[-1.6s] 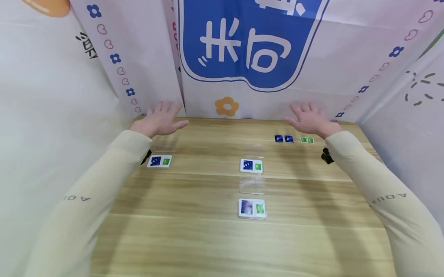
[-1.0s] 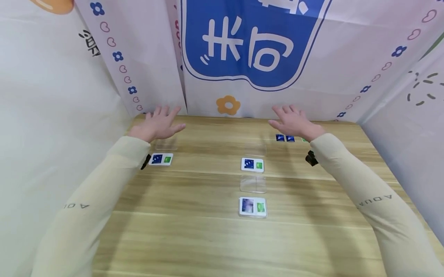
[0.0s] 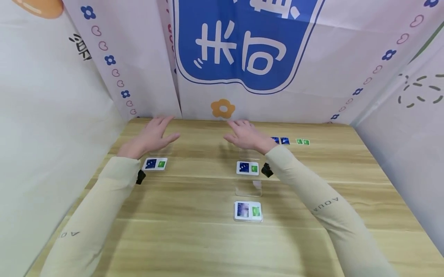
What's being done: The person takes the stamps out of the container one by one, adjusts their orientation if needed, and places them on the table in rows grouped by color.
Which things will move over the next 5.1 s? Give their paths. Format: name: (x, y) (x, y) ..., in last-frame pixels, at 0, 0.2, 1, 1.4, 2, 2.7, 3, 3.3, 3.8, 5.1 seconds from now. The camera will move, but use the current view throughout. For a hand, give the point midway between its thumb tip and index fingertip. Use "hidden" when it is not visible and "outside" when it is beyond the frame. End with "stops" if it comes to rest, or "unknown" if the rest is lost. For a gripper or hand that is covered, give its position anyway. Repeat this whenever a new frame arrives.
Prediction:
left hand: (171, 126) (171, 126) (157, 137) (150, 143) (143, 157) (144, 159) (144, 162) stops
right hand: (219, 129) (212, 132) (196, 141) (188, 144) (171, 150) (158, 157) (154, 160) (151, 162) (148, 162) (146, 163)

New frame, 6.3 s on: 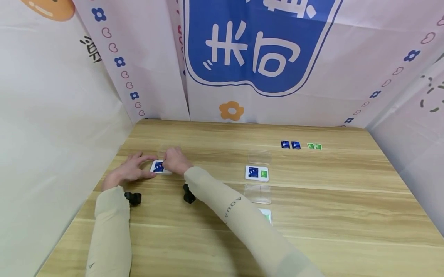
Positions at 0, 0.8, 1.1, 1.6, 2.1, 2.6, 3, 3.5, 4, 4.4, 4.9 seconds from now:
dark blue stamp with white spots: (158, 167) (158, 165) (158, 162) (159, 160) (165, 158) (175, 155) (182, 152) (196, 148) (208, 145) (220, 142) (230, 141)
right hand: (162, 165) (159, 163) (157, 160) (158, 158) (164, 156) (175, 152) (182, 150) (194, 145) (205, 141) (216, 138) (226, 137)

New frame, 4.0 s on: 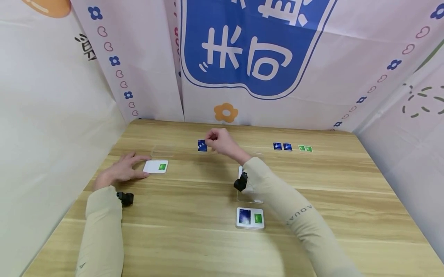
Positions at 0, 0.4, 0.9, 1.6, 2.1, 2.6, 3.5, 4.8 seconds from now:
dark blue stamp with white spots: (203, 145) (214, 143) (224, 141) (241, 140) (249, 141) (256, 141) (264, 144) (269, 145)
right hand: (199, 141) (211, 138) (220, 137) (237, 136) (245, 136) (252, 136) (261, 140) (265, 142)

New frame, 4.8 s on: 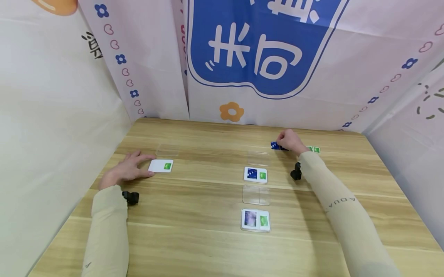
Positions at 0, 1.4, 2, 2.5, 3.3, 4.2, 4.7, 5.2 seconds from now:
right hand: (272, 142) (271, 142) (268, 141) (264, 137) (248, 135) (227, 139) (216, 144) (204, 148)

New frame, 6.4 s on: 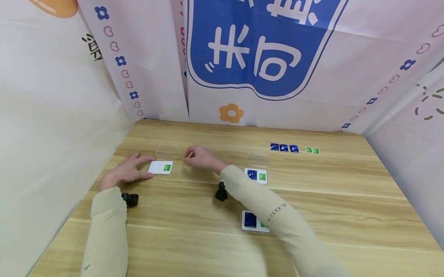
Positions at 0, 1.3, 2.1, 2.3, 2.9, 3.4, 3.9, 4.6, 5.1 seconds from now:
small green stamp with white border: (167, 168) (167, 168) (167, 167) (167, 167) (167, 167) (166, 168) (170, 165) (179, 164) (189, 162)
right hand: (179, 160) (164, 166) (162, 168) (162, 168) (162, 167) (161, 167) (166, 164) (175, 162) (184, 160)

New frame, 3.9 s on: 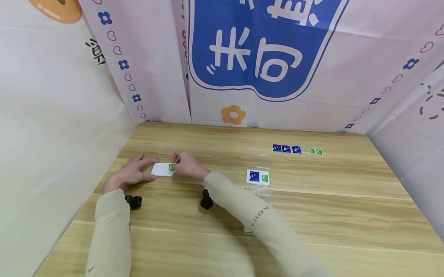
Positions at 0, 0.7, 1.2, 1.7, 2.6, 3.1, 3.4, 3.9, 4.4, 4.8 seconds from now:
small green stamp with white border: (172, 167) (182, 166) (191, 164) (194, 160) (212, 153) (220, 147) (225, 146) (237, 142) (249, 137) (262, 133)
right hand: (168, 166) (177, 164) (187, 161) (190, 157) (207, 151) (215, 145) (220, 143) (233, 140) (246, 133) (258, 130)

